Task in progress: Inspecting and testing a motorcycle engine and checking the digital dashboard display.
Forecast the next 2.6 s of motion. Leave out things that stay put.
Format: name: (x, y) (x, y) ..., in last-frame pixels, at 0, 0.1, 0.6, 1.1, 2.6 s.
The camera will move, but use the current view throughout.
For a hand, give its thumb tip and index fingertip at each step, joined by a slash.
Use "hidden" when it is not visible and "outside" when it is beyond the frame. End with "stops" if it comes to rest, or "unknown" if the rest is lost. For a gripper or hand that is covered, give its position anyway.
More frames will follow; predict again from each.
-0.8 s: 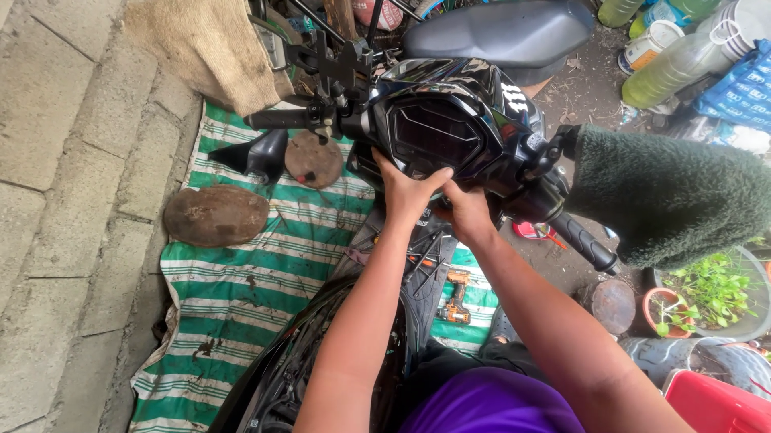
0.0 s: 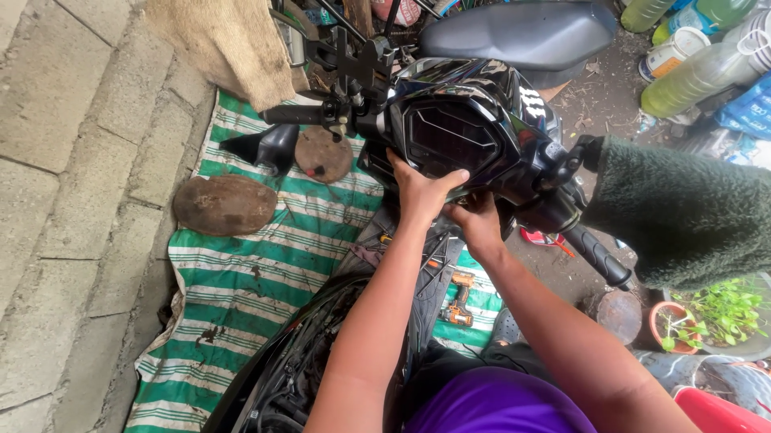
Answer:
right hand: (434, 199)/(457, 185) (441, 207)/(461, 194) (475, 191)/(480, 198) (468, 196)/(477, 211) (470, 195)/(474, 209)

